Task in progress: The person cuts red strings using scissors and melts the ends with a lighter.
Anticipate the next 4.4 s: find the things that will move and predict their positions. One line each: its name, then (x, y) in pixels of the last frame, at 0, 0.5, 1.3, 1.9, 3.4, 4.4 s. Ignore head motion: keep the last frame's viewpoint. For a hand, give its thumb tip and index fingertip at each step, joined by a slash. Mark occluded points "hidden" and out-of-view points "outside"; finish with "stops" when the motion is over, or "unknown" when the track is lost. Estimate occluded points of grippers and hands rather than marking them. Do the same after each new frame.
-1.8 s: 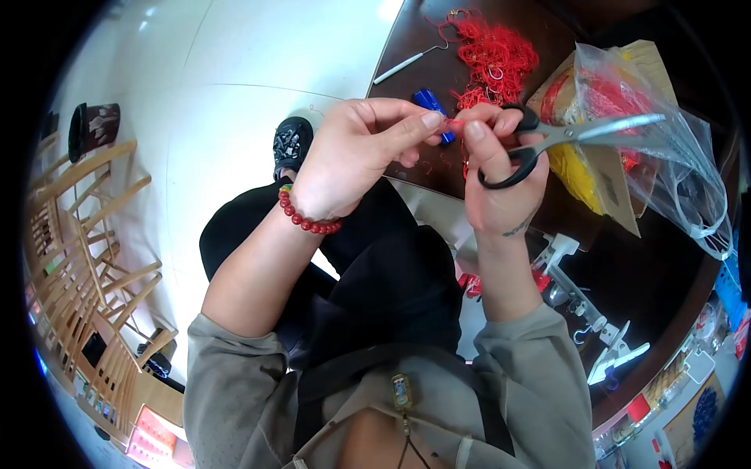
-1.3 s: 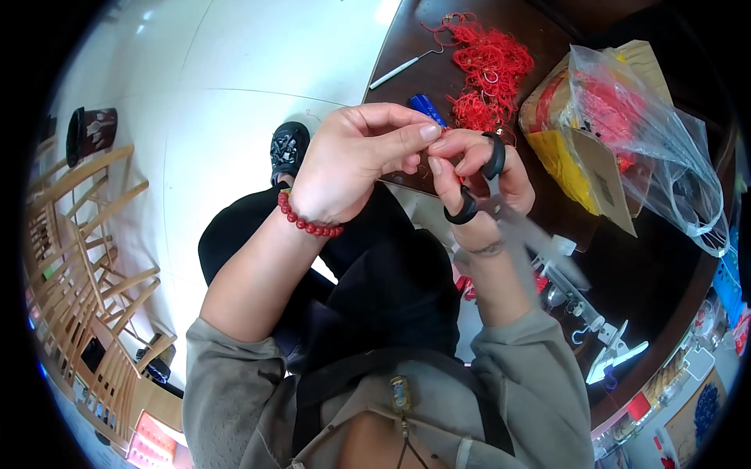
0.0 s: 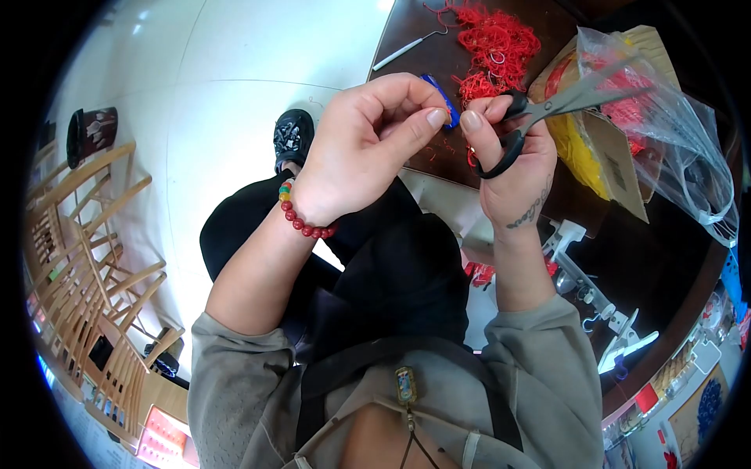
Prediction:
black-handled scissors: (544, 109) (467, 134) (466, 131) (454, 137) (467, 126) (465, 128)
short red string piece: (451, 113) (448, 109) (445, 100) (442, 94) hidden (438, 97)
left hand: (439, 118)/(444, 115) (431, 110)/(444, 106) (433, 107)/(450, 103) (433, 99)/(440, 103) (430, 106)/(446, 95) (425, 97)/(438, 99)
right hand: (464, 118)/(488, 115) (444, 174)/(484, 157) (439, 168)/(483, 162) (426, 190)/(447, 188) (442, 159)/(486, 158) (434, 160)/(476, 162)

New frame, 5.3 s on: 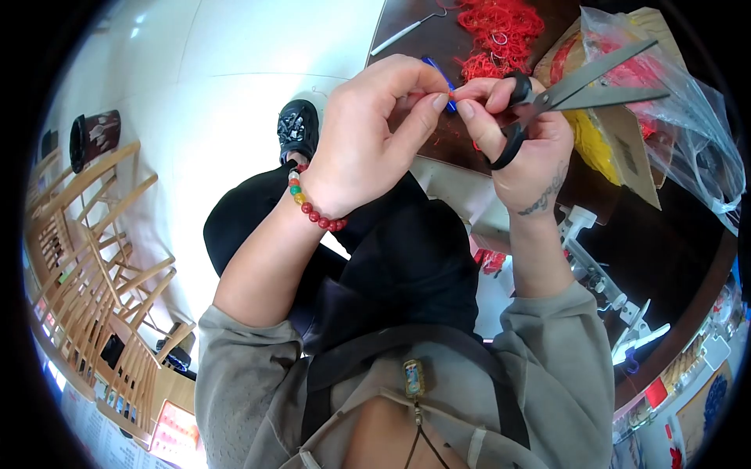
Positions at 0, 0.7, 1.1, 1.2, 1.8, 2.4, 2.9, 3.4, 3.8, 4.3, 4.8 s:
black-handled scissors: (543, 101) (533, 101) (514, 123) (504, 123) (527, 58) (502, 130) (543, 83) (506, 113) (514, 86) (469, 115) (470, 111)
short red string piece: (451, 94) (450, 96) (448, 97) (448, 98) (448, 107) (445, 104) (444, 110) (447, 113) (450, 111) hidden hidden
left hand: (440, 101)/(439, 93) (436, 109)/(436, 101) (436, 108)/(434, 98) (437, 111)/(434, 100) (436, 109)/(445, 114) (436, 108)/(439, 117) (432, 112)/(437, 121) (433, 118)/(439, 125) (438, 113)/(445, 121) (434, 104)/(448, 99) (431, 104)/(440, 100)
right hand: (464, 110)/(490, 103) (459, 104)/(480, 98) (455, 113)/(477, 86) (452, 112)/(475, 88) (469, 111)/(476, 91) (453, 117)/(476, 110) (464, 113)/(486, 102) (455, 126)/(469, 107) (455, 123)/(474, 113) (445, 146)/(491, 134) (447, 141)/(495, 129)

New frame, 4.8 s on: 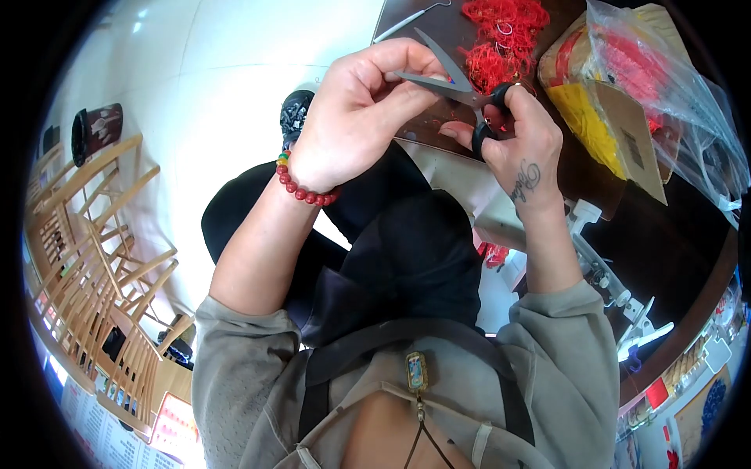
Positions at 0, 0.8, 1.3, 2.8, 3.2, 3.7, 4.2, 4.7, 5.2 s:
black-handled scissors: (474, 98) (513, 93) (563, 112) (529, 94) (522, 84) (551, 58) (471, 99) (473, 96) (477, 96)
short red string piece: hidden (452, 81) (459, 91) (412, 85) (414, 93) (457, 85) (442, 67) (435, 75) (427, 82)
left hand: (434, 88)/(444, 85) (440, 91)/(452, 87) (438, 98)/(443, 90) (345, 37)/(352, 58) (358, 44)/(381, 67) (443, 91)/(449, 78) (429, 74)/(445, 67) (423, 71)/(439, 73) (422, 73)/(437, 74)
right hand: (451, 129)/(500, 118) (455, 123)/(484, 119) (471, 107)/(498, 101) (444, 109)/(465, 96) (441, 101)/(469, 99) (471, 82)/(492, 80) (441, 141)/(488, 118) (451, 129)/(502, 125) (455, 126)/(500, 126)

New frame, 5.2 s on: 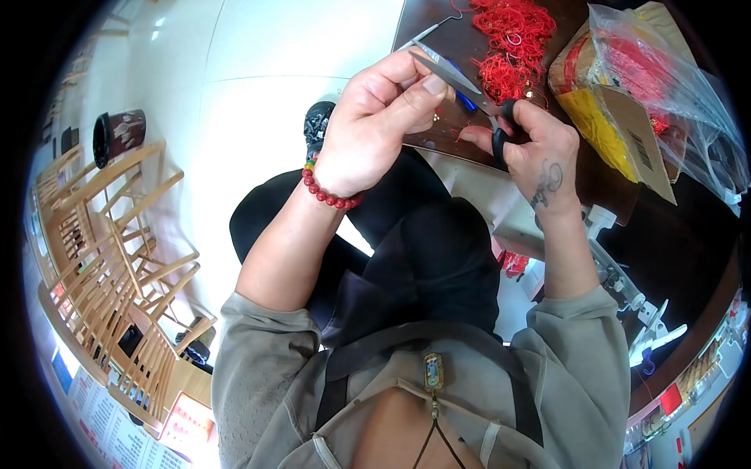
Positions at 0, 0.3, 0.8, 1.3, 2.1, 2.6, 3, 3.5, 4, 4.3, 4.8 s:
black-handled scissors: (488, 106) (547, 96) (519, 87) (518, 86) (557, 91) (555, 90) (557, 93) (564, 99) (543, 103) (537, 95) (533, 92)
short red string piece: (440, 94) (437, 98) (425, 82) (431, 81) (466, 87) (462, 94) stops
left hand: (436, 85)/(449, 86) (421, 66)/(433, 78) (392, 47)/(409, 58) (409, 60)/(436, 56) (439, 96)/(444, 81) (448, 96)/(456, 87) (451, 96)/(462, 93) (453, 99)/(459, 91) (439, 101)/(444, 90) (443, 105)/(443, 96) (440, 104)/(440, 96)
right hand: (469, 134)/(511, 133) (473, 121)/(491, 100) (451, 118)/(471, 100) (452, 96)/(474, 91) (469, 103)/(497, 97) (471, 102)/(500, 94) (475, 106)/(499, 90) (479, 110)/(505, 94) (465, 111)/(494, 100) (469, 105)/(491, 102) (465, 104)/(487, 99)

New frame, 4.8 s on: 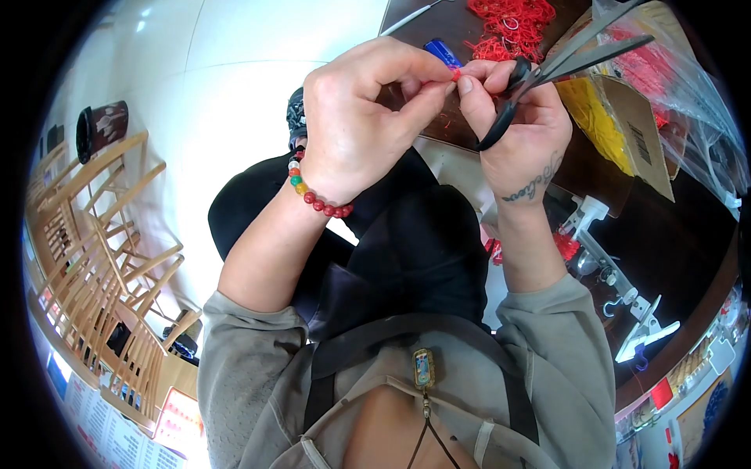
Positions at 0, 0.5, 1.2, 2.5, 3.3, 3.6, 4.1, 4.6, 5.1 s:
black-handled scissors: (535, 76) (536, 75) (547, 76) (526, 75) (529, 77) (512, 77) (543, 70) (475, 96) (467, 95)
left hand: (432, 85)/(433, 76) (433, 79)/(437, 57) (439, 71)/(452, 73) (437, 74)/(443, 77) (443, 74)/(449, 81) (444, 81)/(449, 85) (446, 74)/(456, 78) (441, 70)/(455, 70) (432, 80)/(446, 66)
right hand: (460, 85)/(485, 82) (462, 82)/(488, 78) (475, 83)/(495, 75) (455, 85)/(478, 73) (466, 87)/(489, 79) (462, 88)/(481, 81) (474, 87)/(497, 73) (429, 143)/(483, 113) (421, 137)/(473, 120)

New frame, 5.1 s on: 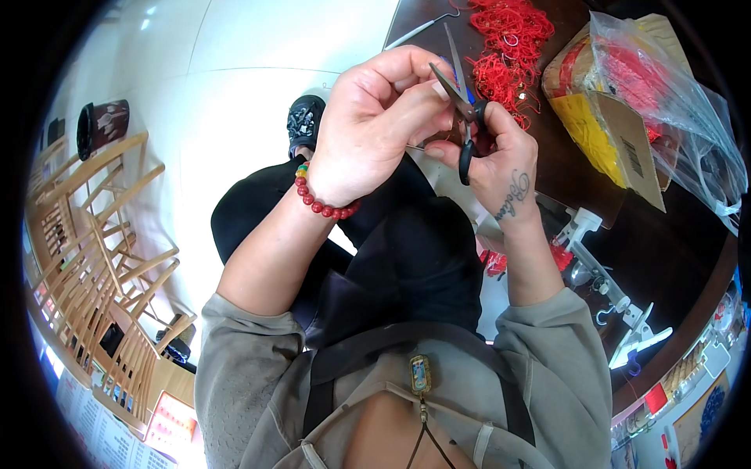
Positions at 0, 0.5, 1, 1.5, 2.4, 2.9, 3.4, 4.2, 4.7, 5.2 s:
black-handled scissors: (468, 111) (467, 112) (509, 65) (475, 28) (469, 25) stops
blue lighter: (468, 94) (468, 94) (468, 94) (468, 94) (490, 91) (503, 73) (477, 90) (467, 92) (482, 112) (486, 95)
short red string piece: hidden hidden (459, 79) (413, 49) (436, 65) (439, 71) stops
left hand: (436, 99)/(450, 85) (435, 88)/(451, 77) (442, 80)/(459, 82) (401, 49)/(419, 52) (431, 69)/(431, 71) (430, 70)/(438, 72) (437, 72)/(440, 76) (439, 76)/(442, 79) (434, 68)/(440, 70) (433, 69)/(440, 69)
right hand: (423, 151)/(472, 136) (421, 148)/(466, 137) (477, 104)/(516, 95) (508, 32)/(518, 40) (526, 68)/(468, 94) (505, 62)/(479, 66) (503, 58)/(465, 94) (487, 72)/(468, 102) (452, 126)/(461, 70) (513, 69)/(473, 99)

